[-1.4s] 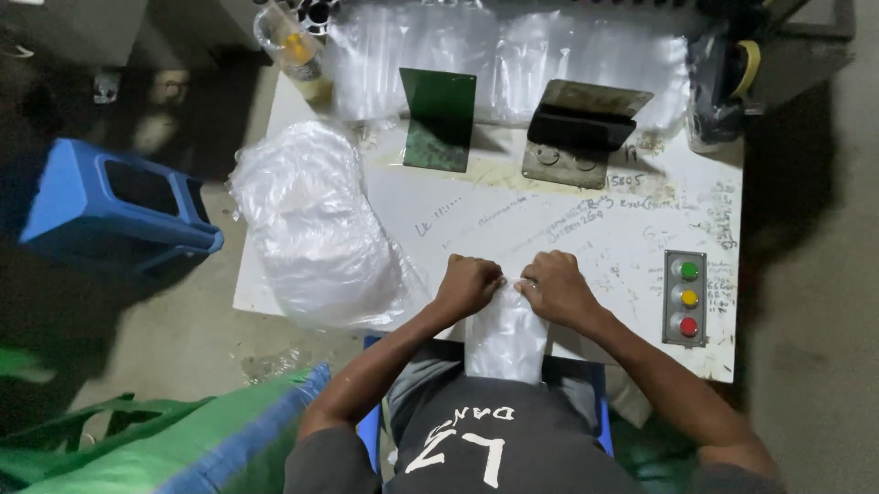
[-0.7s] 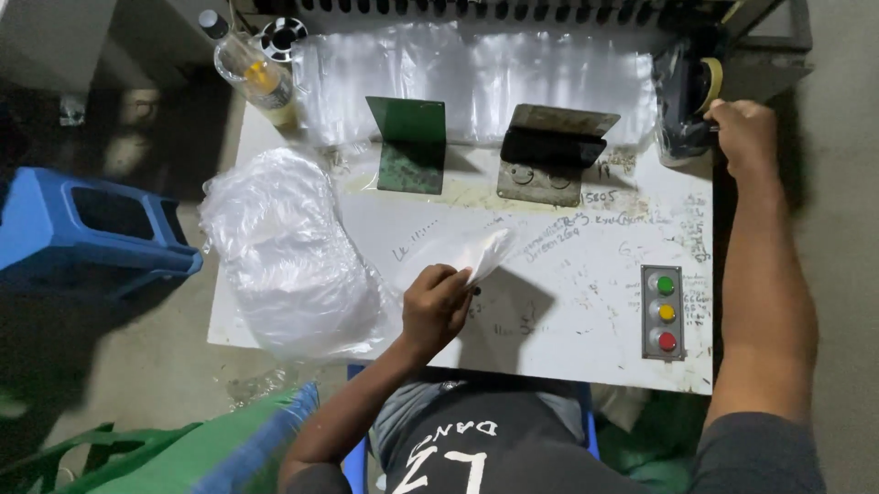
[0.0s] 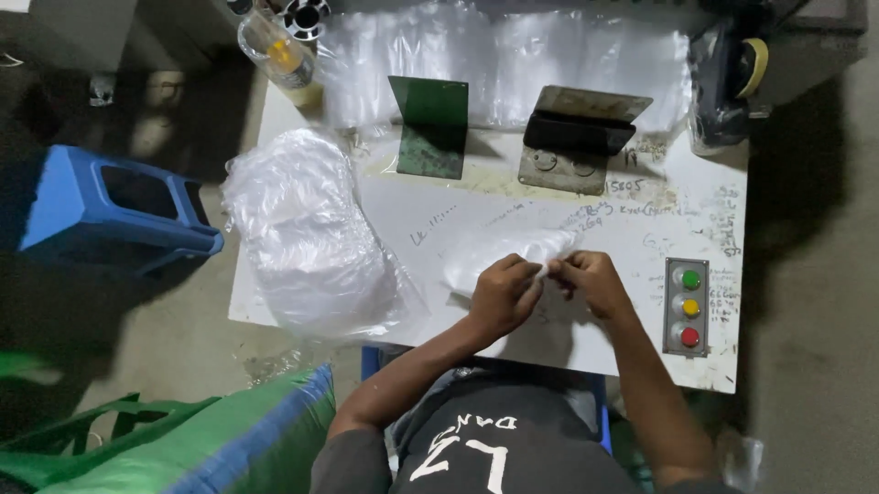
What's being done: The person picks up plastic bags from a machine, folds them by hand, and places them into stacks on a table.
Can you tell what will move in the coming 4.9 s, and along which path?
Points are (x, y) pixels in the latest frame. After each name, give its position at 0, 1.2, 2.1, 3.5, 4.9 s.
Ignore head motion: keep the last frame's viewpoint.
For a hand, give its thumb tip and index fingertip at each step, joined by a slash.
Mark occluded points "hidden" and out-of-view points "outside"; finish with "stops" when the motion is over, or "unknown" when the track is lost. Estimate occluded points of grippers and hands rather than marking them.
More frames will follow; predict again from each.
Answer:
stack of clear plastic bags: (401, 62) (401, 62) (398, 42) (506, 290) (508, 244)
stack of clear plastic bags: (591, 62) (591, 62) (567, 61) (668, 229) (668, 229)
left hand: (538, 277)/(539, 270) (378, 179)/(379, 188) (386, 38)/(388, 57) (469, 257)/(471, 265) (483, 245)/(484, 248)
right hand: (550, 261)/(558, 268) (666, 363)/(644, 354) (607, 79)/(656, 66) (565, 261)/(546, 266) (527, 257)/(515, 252)

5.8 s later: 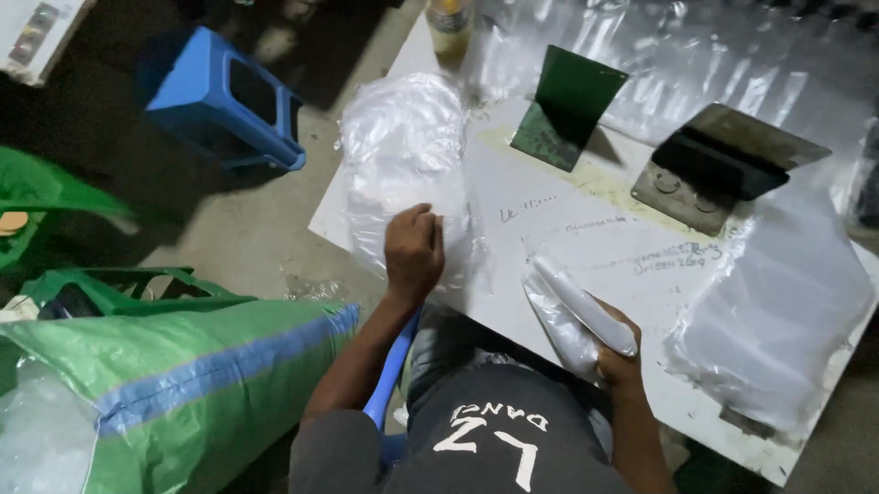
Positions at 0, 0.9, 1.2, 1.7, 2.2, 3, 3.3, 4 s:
stack of clear plastic bags: (577, 316) (645, 327) (591, 318) (616, 311) (603, 271) (570, 255) stops
single clear plastic bag: (409, 185) (617, 264) (572, 300) (609, 299) (601, 263) (591, 262) (600, 265) (598, 260)
left hand: (442, 220)/(438, 228) (564, 241)/(561, 244) (563, 267)/(563, 261) (566, 276)/(591, 261) (613, 350)/(613, 347) (565, 243)/(570, 215) (552, 242)/(556, 208) (546, 248)/(548, 224)
right hand: (571, 317)/(584, 298) (643, 357)/(653, 318) (611, 333)/(624, 306) (618, 319)/(627, 299) (641, 303)/(626, 292) (686, 241)/(697, 221) (507, 239)/(535, 194) (875, 281)/(859, 285)

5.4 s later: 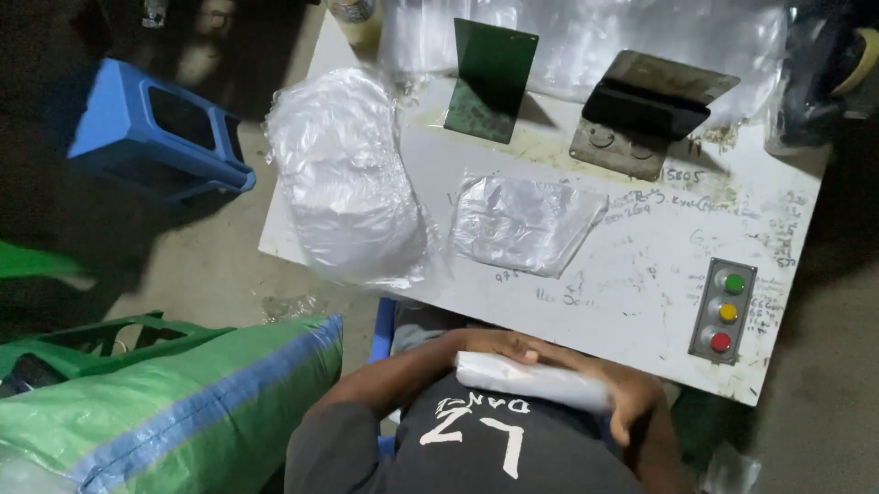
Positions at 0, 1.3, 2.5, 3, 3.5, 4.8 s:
stack of clear plastic bags: (511, 224) (518, 231) (518, 283) (718, 298) (614, 278) (543, 235)
stack of clear plastic bags: (533, 380) (520, 222) (525, 271) (736, 299) (625, 271) (547, 236)
single clear plastic bag: (526, 224) (525, 231) (518, 286) (714, 301) (611, 284) (543, 235)
single clear plastic bag: hidden hidden (341, 191) (565, 253) (535, 258) (536, 233)
left hand: (547, 351)/(569, 358) (510, 222)/(492, 181) (379, 217)/(377, 226) (518, 216)/(561, 235) (483, 237)/(479, 244) (574, 272)/(574, 267)
right hand: (608, 424)/(531, 342) (532, 223)/(588, 194) (532, 309)/(534, 264) (739, 335)/(754, 322) (637, 298)/(645, 270) (567, 259)/(574, 250)

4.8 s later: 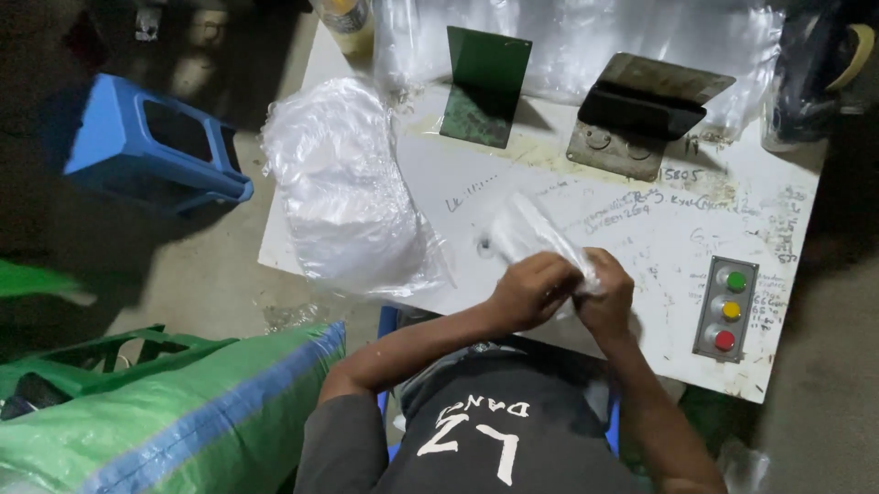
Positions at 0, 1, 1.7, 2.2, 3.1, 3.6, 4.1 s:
stack of clear plastic bags: (543, 247) (557, 245) (540, 310) (545, 323) (515, 219) (518, 232) (571, 304)
stack of clear plastic bags: (547, 247) (557, 245) (540, 310) (545, 323) (515, 219) (518, 232) (571, 304)
single clear plastic bag: (543, 247) (559, 245) (540, 310) (545, 323) (515, 219) (518, 232) (571, 304)
single clear plastic bag: (536, 244) (578, 245) (540, 301) (545, 323) (515, 219) (518, 232) (571, 304)
left hand: (575, 284)/(575, 279) (526, 255)/(528, 214) (549, 251)/(548, 244) (554, 275)/(536, 266) (535, 253)/(531, 249) (555, 268)/(556, 271) (570, 249)/(569, 251)
right hand: (567, 270)/(574, 260) (467, 263)/(490, 206) (567, 257)/(570, 241) (567, 278)/(579, 281) (858, 117)/(855, 119) (573, 249)/(580, 265) (571, 301)/(579, 285)

